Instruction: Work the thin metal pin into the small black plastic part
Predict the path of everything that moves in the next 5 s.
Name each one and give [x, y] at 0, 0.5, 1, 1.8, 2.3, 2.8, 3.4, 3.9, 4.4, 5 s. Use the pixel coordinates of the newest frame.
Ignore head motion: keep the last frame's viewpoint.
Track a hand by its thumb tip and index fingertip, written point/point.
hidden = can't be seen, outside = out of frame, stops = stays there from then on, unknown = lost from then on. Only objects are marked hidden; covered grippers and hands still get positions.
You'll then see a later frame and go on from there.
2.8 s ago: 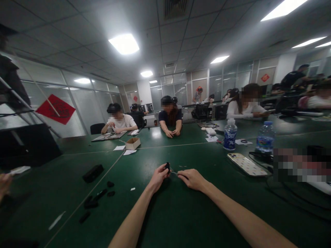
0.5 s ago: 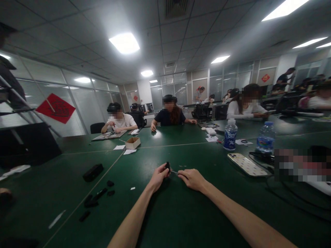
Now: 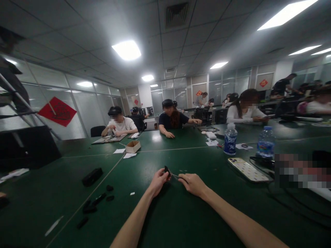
small black plastic part: [167, 170] [167, 171] [168, 171] [168, 171] [168, 171] [168, 171] [167, 173] [167, 174] [169, 176] [169, 176]
thin metal pin tool with black handle: [179, 178] [180, 178] [180, 178] [183, 173] [180, 179] [180, 179] [181, 179] [180, 181] [196, 171] [210, 161]
right hand: [180, 178]/[178, 176] [180, 179]/[177, 179] [180, 180]/[177, 180] [182, 174]/[179, 174] [180, 180]/[177, 180] [180, 180]/[177, 181] [181, 180]/[177, 181] [180, 183]/[175, 186] unknown

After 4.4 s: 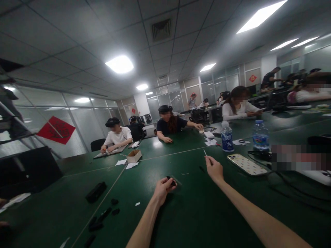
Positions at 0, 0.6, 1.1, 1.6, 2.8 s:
small black plastic part: [171, 181] [171, 181] [167, 186] [167, 184] [155, 236]
thin metal pin tool with black handle: [197, 172] [210, 161] [213, 155] [213, 152] [125, 216]
left hand: [173, 178]/[174, 181] [173, 178]/[174, 180] [170, 178]/[170, 183] [169, 175]/[169, 180] [155, 235]/[160, 239]

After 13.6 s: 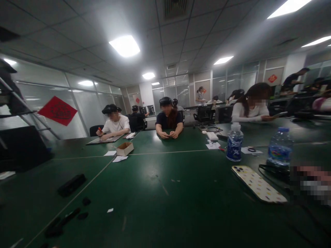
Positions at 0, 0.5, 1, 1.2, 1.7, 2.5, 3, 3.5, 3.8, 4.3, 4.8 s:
small black plastic part: hidden hidden hidden [135, 182] [158, 175] stops
thin metal pin tool with black handle: hidden hidden [134, 175] [152, 167] [174, 183] stops

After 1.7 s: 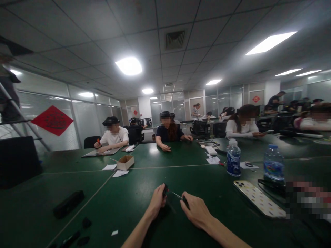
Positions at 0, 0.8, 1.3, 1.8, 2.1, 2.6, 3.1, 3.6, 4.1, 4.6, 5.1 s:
right hand: [182, 199]/[182, 203] [181, 201]/[176, 197] [180, 202]/[177, 197] [181, 202]/[177, 197] [181, 203]/[177, 198] [181, 202]/[177, 198] [180, 200]/[178, 198] [180, 201]/[178, 199] [182, 196]/[179, 194] [180, 200]/[178, 198] [180, 199]/[178, 198]

